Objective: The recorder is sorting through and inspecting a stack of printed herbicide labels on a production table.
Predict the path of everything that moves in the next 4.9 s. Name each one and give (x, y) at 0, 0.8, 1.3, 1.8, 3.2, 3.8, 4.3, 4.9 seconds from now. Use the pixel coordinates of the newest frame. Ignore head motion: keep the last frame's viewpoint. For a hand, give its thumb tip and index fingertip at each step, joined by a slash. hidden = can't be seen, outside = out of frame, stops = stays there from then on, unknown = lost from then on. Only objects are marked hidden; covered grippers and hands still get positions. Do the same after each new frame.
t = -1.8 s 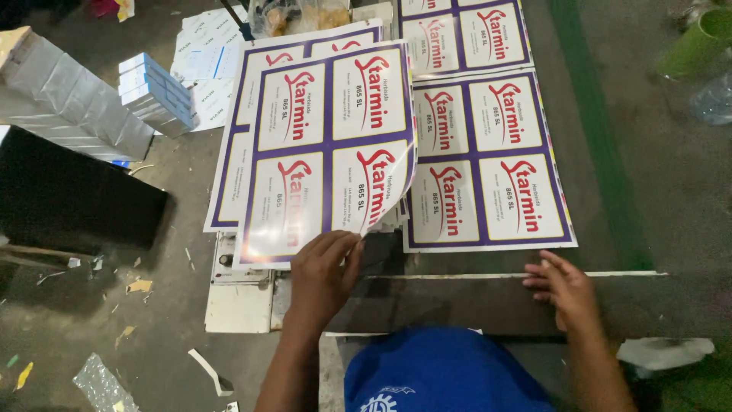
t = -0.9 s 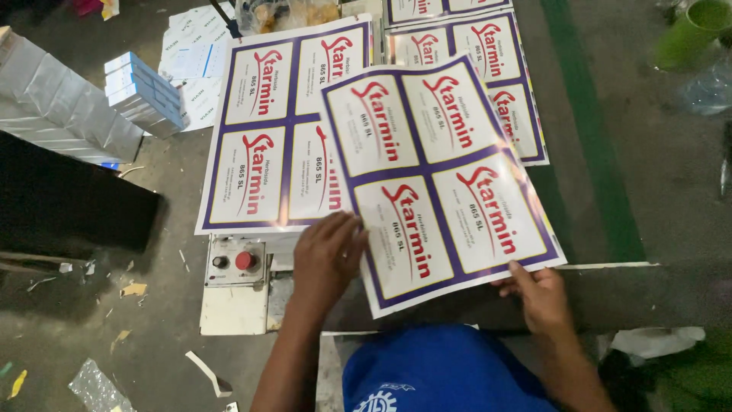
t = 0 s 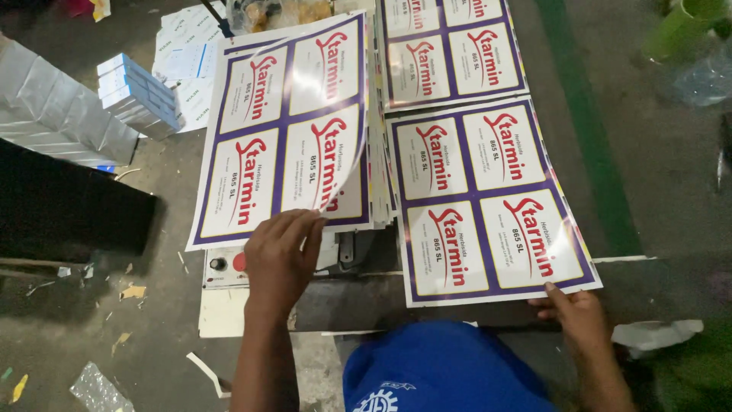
Starmin label sheet: (475, 195) outside stops
Starmin label sheet: (284, 124) (316, 170) (379, 168) (475, 190) outside stops
Starmin label sheet: hidden (235, 129) (235, 129) (235, 129) (292, 181) (380, 190) (478, 200) (445, 195)
left hand: (320, 220)/(314, 214) (407, 265)/(402, 259) (444, 287)/(437, 261) (344, 235)/(333, 203) (416, 258)/(415, 249) (435, 287)/(430, 268) (337, 229)/(321, 210) (317, 210)/(309, 208)
right hand: (549, 285)/(545, 281) (493, 261)/(486, 248) (489, 253)/(482, 248) (569, 274)/(566, 270) (504, 251)/(497, 240) (505, 263)/(499, 255) (578, 280)/(576, 274) (555, 255)/(552, 252)

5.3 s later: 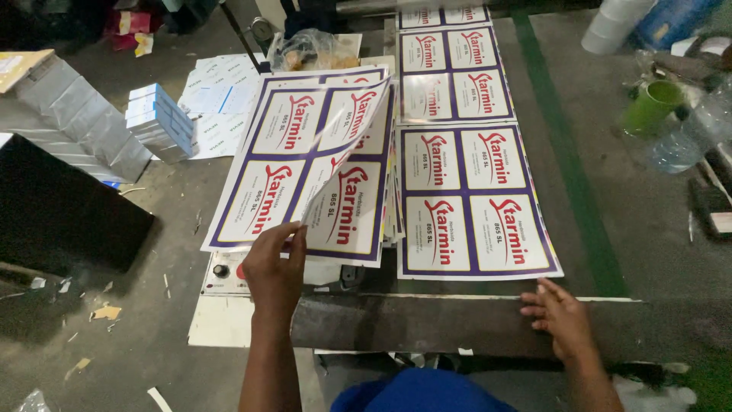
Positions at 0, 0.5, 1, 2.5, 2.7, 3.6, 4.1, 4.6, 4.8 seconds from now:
Starmin label sheet: (309, 157) (352, 197) (390, 195) (484, 81) stops
Starmin label sheet: (349, 200) (349, 200) (349, 200) (317, 168) (338, 166) (482, 226) (483, 241) (488, 213) (484, 124)
Starmin label sheet: hidden hidden hidden (356, 212) (356, 212) (356, 212) (324, 178) (324, 183) (329, 178)
left hand: (303, 232)/(297, 227) (427, 290)/(423, 283) (452, 337)/(454, 313) (299, 245)/(293, 239) (374, 269)/(374, 262) (352, 296)/(343, 265) (330, 271)/(323, 264) (292, 254)/(285, 248) (318, 276)/(316, 268)
right hand: (544, 288)/(542, 281) (449, 309)/(438, 283) (483, 292)/(473, 283) (535, 292)/(533, 282) (505, 296)/(498, 284) (563, 327)/(560, 319) (558, 343)/(554, 338) (544, 288)/(540, 288) (539, 308)/(536, 298)

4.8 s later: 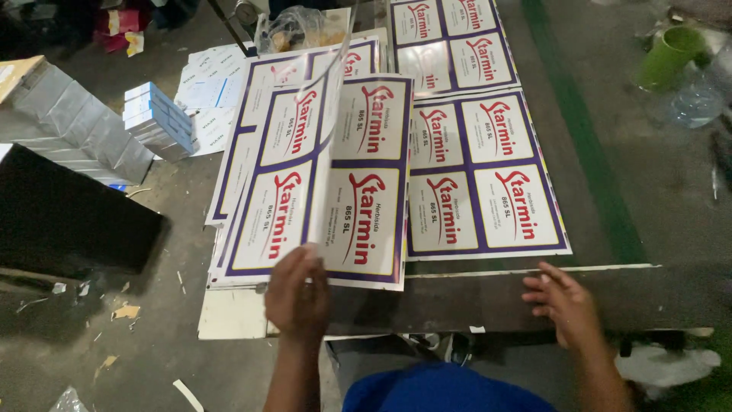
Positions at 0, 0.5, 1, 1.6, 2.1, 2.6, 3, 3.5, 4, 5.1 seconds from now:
Starmin label sheet: (309, 160) (371, 179) (476, 196) (479, 222) (470, 196) outside stops
Starmin label sheet: (355, 169) (355, 169) (355, 169) (309, 173) (310, 178) (345, 195) (389, 198) (484, 222) (509, 234) (447, 134)
Starmin label sheet: hidden (291, 125) (291, 125) (291, 125) (291, 125) (291, 125) (291, 125) (291, 125) (307, 142) (286, 116)
left hand: (315, 261)/(311, 254) (445, 305)/(443, 282) (329, 287)/(329, 257) (320, 257)/(315, 248) (321, 260)/(316, 250) (404, 288)/(404, 270) (424, 310)/(417, 281) (348, 252)/(321, 220) (332, 235)/(325, 220) (297, 212)/(291, 208)
right hand: (548, 278)/(545, 267) (463, 275)/(453, 269) (567, 290)/(564, 286) (566, 316)/(562, 311) (544, 273)/(544, 272) (494, 281)/(490, 266) (487, 276)/(482, 267) (582, 306)/(581, 296) (592, 322)/(593, 317) (519, 226)/(515, 226)

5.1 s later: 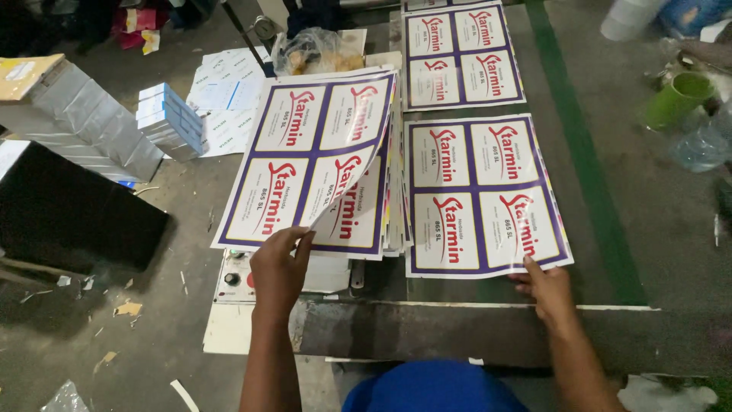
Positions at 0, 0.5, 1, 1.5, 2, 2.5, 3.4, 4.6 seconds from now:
Starmin label sheet: (474, 189) (475, 68) (475, 68) (475, 68) (475, 68) (475, 68) (475, 68) hidden
Starmin label sheet: (313, 154) (307, 141) (383, 186) (480, 202) (486, 219) (474, 176) (472, 62) (472, 62)
Starmin label sheet: (357, 217) (357, 217) (357, 217) (357, 217) (322, 161) (320, 166) (400, 196) (479, 199)
Starmin label sheet: hidden hidden hidden hidden hidden hidden (295, 159) (321, 158)
left hand: (310, 236)/(305, 231) (307, 235)/(304, 230) (447, 304)/(443, 282) (367, 274)/(354, 243) (345, 254)/(341, 245) (342, 254)/(338, 246) (419, 297)/(411, 271) (332, 244)/(330, 240)
right hand: (530, 262)/(526, 262) (521, 245)/(515, 242) (450, 291)/(438, 287) (549, 298)/(542, 294) (545, 312)/(542, 312) (518, 247)/(515, 245) (498, 292)/(491, 287) (548, 280)/(544, 277)

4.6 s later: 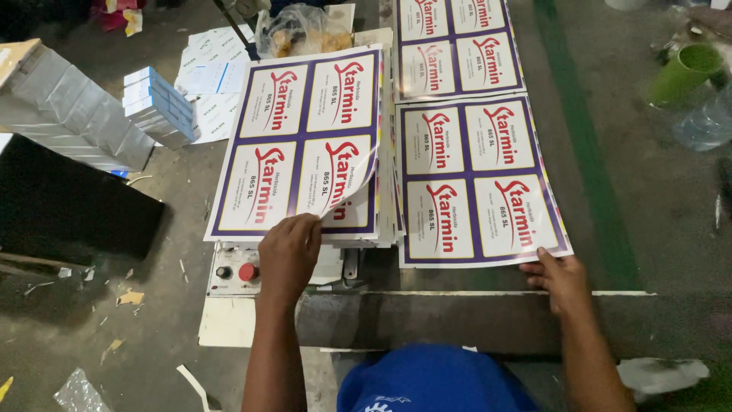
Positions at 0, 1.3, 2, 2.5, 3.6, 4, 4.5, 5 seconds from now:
Starmin label sheet: (469, 174) (444, 37) (444, 37) (444, 37) (444, 37) hidden hidden hidden
Starmin label sheet: (301, 136) (382, 164) (477, 201) (463, 167) (450, 75) stops
Starmin label sheet: hidden (278, 143) (301, 138) (298, 145) (444, 187) (482, 211) (466, 195) (461, 145)
Starmin label sheet: hidden hidden hidden hidden (301, 135) (302, 133) (299, 134) (324, 161)
left hand: (319, 226)/(316, 222) (444, 292)/(443, 271) (332, 236)/(330, 229) (324, 234)/(321, 227) (353, 247)/(342, 219) (333, 233)/(329, 221) (324, 225)/(319, 222) (372, 254)/(368, 247)
right hand: (541, 252)/(537, 249) (468, 268)/(459, 264) (556, 297)/(553, 292) (533, 249)/(529, 246) (538, 275)/(533, 269) (572, 299)/(571, 292) (545, 275)/(543, 269) (528, 267)/(523, 258)

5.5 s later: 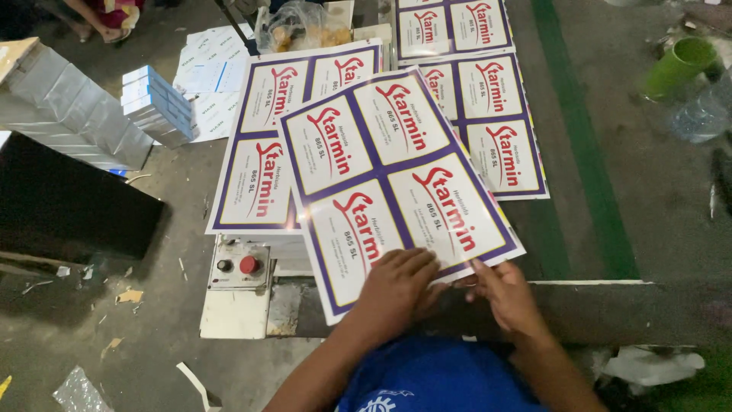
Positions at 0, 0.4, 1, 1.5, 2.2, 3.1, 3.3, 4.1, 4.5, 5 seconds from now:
Starmin label sheet: (380, 172) (457, 196) (481, 214) (470, 182) (441, 12) stops
Starmin label sheet: (272, 126) (272, 126) (302, 122) (319, 143) (392, 167) (487, 212) (483, 210) (464, 152) stops
Starmin label sheet: hidden hidden hidden hidden (283, 132) (304, 133) (302, 134) (298, 144) (340, 162) (404, 187)
left hand: (442, 286)/(436, 264) (351, 249)/(340, 214) (317, 216)/(314, 212) (348, 237)/(345, 232) (451, 290)/(447, 273) (316, 213)/(312, 208) (317, 216)/(305, 219) (262, 205)/(259, 209) (416, 260)/(416, 246) (406, 264)/(397, 243)
right hand: (476, 264)/(467, 262) (547, 283)/(542, 279) (561, 308)/(556, 301) (535, 269)/(531, 263) (471, 270)/(464, 264) (570, 312)/(566, 309) (567, 313)/(564, 312) (545, 271)/(544, 264) (481, 274)/(475, 257) (511, 270)/(505, 263)

